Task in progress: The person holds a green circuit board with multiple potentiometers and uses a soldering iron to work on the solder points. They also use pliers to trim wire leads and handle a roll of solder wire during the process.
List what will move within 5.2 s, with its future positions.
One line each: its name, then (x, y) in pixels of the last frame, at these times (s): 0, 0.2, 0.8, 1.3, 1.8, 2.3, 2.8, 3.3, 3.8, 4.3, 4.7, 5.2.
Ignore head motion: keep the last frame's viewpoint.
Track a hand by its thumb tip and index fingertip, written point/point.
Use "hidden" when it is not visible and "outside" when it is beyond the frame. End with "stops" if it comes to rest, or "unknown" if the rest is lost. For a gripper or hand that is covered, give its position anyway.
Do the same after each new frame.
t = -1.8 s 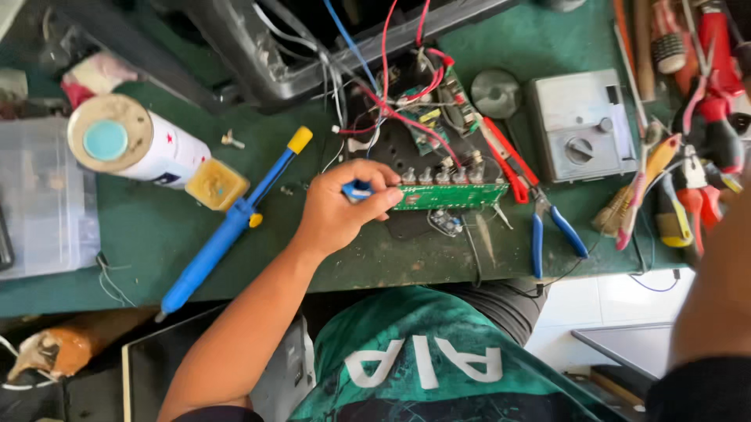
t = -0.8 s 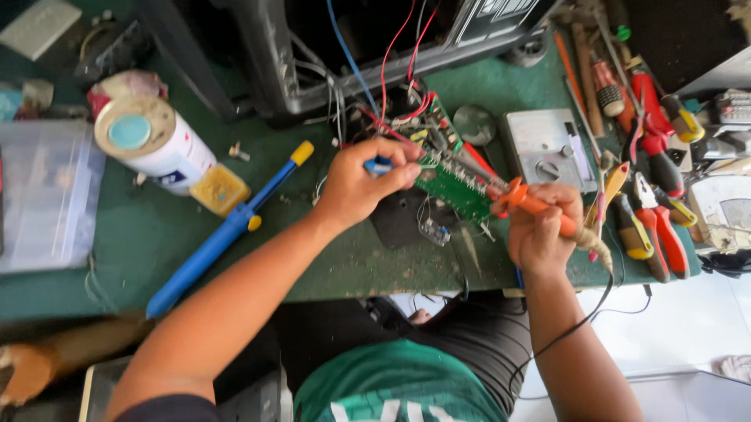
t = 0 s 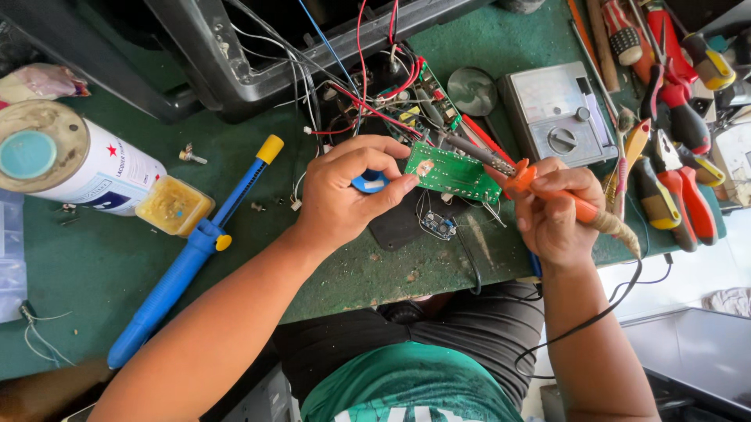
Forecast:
green circuit board with potentiometers: (454, 173) (459, 171) (466, 165) (463, 162) (465, 162) stops
blue spool of solder wire: (370, 182) (376, 182) (384, 176) (386, 174) stops
left hand: (417, 177)/(401, 177) (422, 177)/(405, 178) (428, 177)/(411, 177) (429, 176)/(413, 175) stops
right hand: (565, 200)/(542, 183) (556, 182)/(545, 169) (551, 175)/(555, 175) (549, 174)/(553, 176) (549, 175)/(552, 175) (548, 174)/(551, 175) (555, 172)/(557, 173) (549, 172)/(551, 174) (546, 172)/(547, 175) stops

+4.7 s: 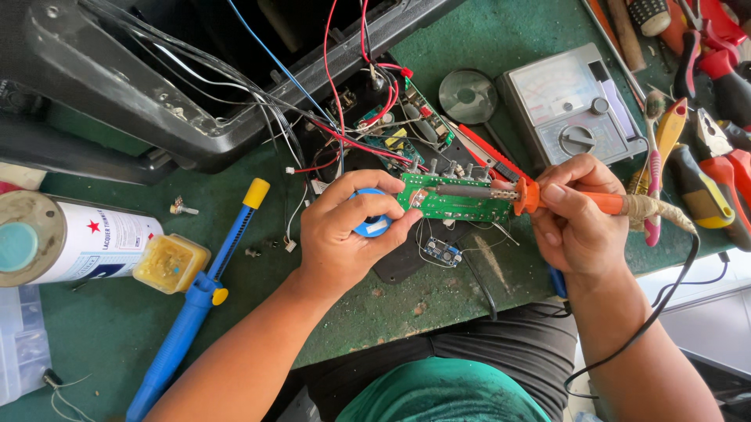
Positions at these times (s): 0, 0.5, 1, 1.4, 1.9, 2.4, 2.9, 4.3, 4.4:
orange-handled soldering iron: (536, 197) (535, 197) (535, 196) (540, 196) (541, 198) (571, 234) (562, 265) (527, 242) (526, 241)
blue spool of solder wire: (371, 215) (372, 215) (371, 214) (372, 215) (372, 215) (362, 223) (355, 224) (359, 216) (358, 216)
right hand: (551, 188)/(555, 191) (551, 189)/(552, 192) (549, 189)/(555, 194) (556, 187)/(559, 191) (556, 189)/(560, 192) (594, 237)/(591, 237) (576, 280)/(584, 265) (535, 252)/(544, 242) (535, 252)/(543, 242)

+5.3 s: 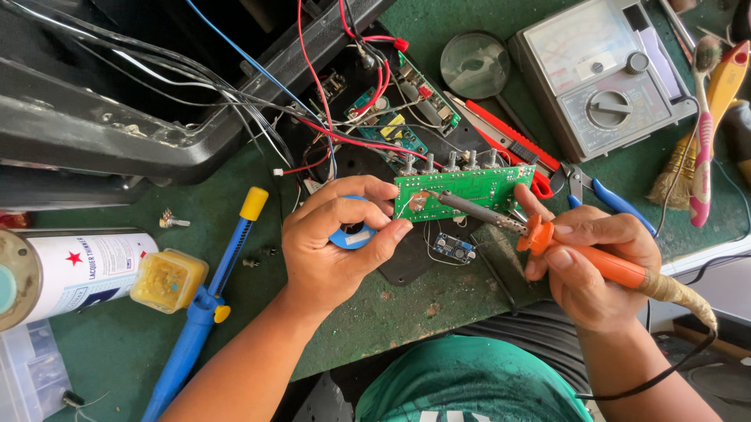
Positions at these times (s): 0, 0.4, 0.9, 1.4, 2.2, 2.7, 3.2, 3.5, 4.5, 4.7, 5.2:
green circuit board with potentiometers: (462, 192) (463, 192) (462, 197) (460, 200) (458, 211) stops
orange-handled soldering iron: (548, 240) (557, 240) (572, 244) (581, 266) outside outside outside outside (573, 388) (582, 399) outside
blue spool of solder wire: (351, 227) (351, 226) (326, 231) (345, 284) (314, 296) stops
left hand: (406, 224)/(386, 227) (406, 224)/(388, 229) (381, 219)/(359, 234) (375, 329)/(363, 297) outside (393, 418)/(405, 393) (395, 415)/(416, 388) (400, 403)/(412, 372) (461, 406)/(470, 390) (447, 392)/(425, 366) (428, 415)/(411, 403)
right hand: (560, 251)/(572, 242) (572, 250)/(581, 241) (583, 254)/(592, 248) (594, 276)/(600, 251) outside outside outside outside (595, 404)/(595, 383) (604, 414)/(602, 392) outside/(619, 421)

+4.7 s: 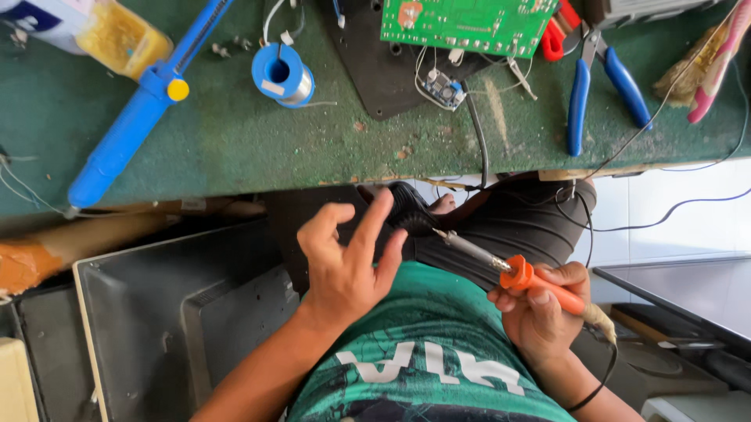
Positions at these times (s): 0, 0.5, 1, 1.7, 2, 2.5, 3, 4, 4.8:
green circuit board with potentiometers: (467, 23) (467, 23) (476, 5) (484, 32) (482, 53) (477, 66) (463, 37) (475, 18) (473, 19)
orange-handled soldering iron: (524, 278) (540, 299) (643, 134) (664, 37) (648, 34) (648, 32) (624, 35) (541, 97) (526, 97)
left hand: (399, 231)/(384, 196) (376, 219)/(361, 201) (399, 3)/outside (407, 55)/(424, 37) (387, 52)/(420, 36) (404, 61)/(432, 18) (398, 10)/outside outside outside
right hand: (541, 290)/(545, 276) (548, 306)/(554, 293) (664, 144)/(678, 136) (589, 80)/(667, 66) (551, 70)/(652, 54) (549, 72)/(652, 51) (548, 80)/(629, 57) (558, 121)/(568, 102) (541, 123)/(547, 103)

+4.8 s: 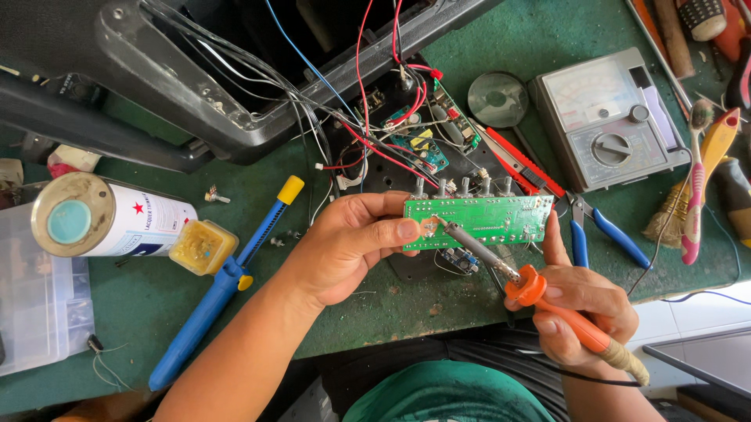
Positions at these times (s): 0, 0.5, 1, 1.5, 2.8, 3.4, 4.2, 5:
orange-handled soldering iron: (534, 293) (533, 291) (532, 291) (538, 292) (537, 292) (538, 291) (550, 289) (549, 291)
right hand: (551, 316)/(552, 299) (549, 315)/(552, 296) (549, 315)/(550, 296) (556, 315)/(559, 298) (551, 312)/(555, 299) (554, 310)/(556, 298) (563, 312)/(568, 297) (565, 311)/(568, 298)

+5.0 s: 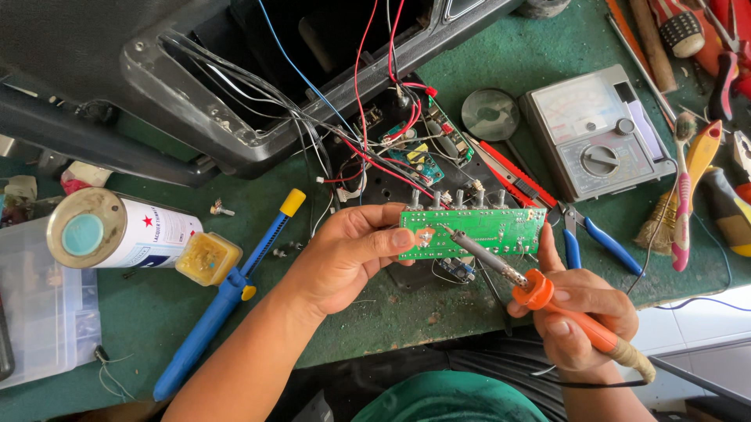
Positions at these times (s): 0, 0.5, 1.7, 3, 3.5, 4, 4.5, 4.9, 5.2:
green circuit board with potentiometers: (472, 233) (472, 230) (474, 232) (436, 254) (432, 247) (444, 249) (458, 261) stops
orange-handled soldering iron: (542, 295) (544, 296) (565, 290) outside outside outside outside outside outside
left hand: (410, 240)/(426, 227) (410, 237)/(428, 223) (414, 241)/(429, 223) (366, 219)/(387, 235) (388, 247)/(394, 229) (398, 248)/(406, 212) (399, 241)/(394, 221) (374, 206)/(374, 205) (391, 195)/(394, 198)
right hand: (558, 316)/(560, 302) (562, 319)/(564, 305) (587, 313)/(589, 296) outside (596, 2)/(600, 10) unknown

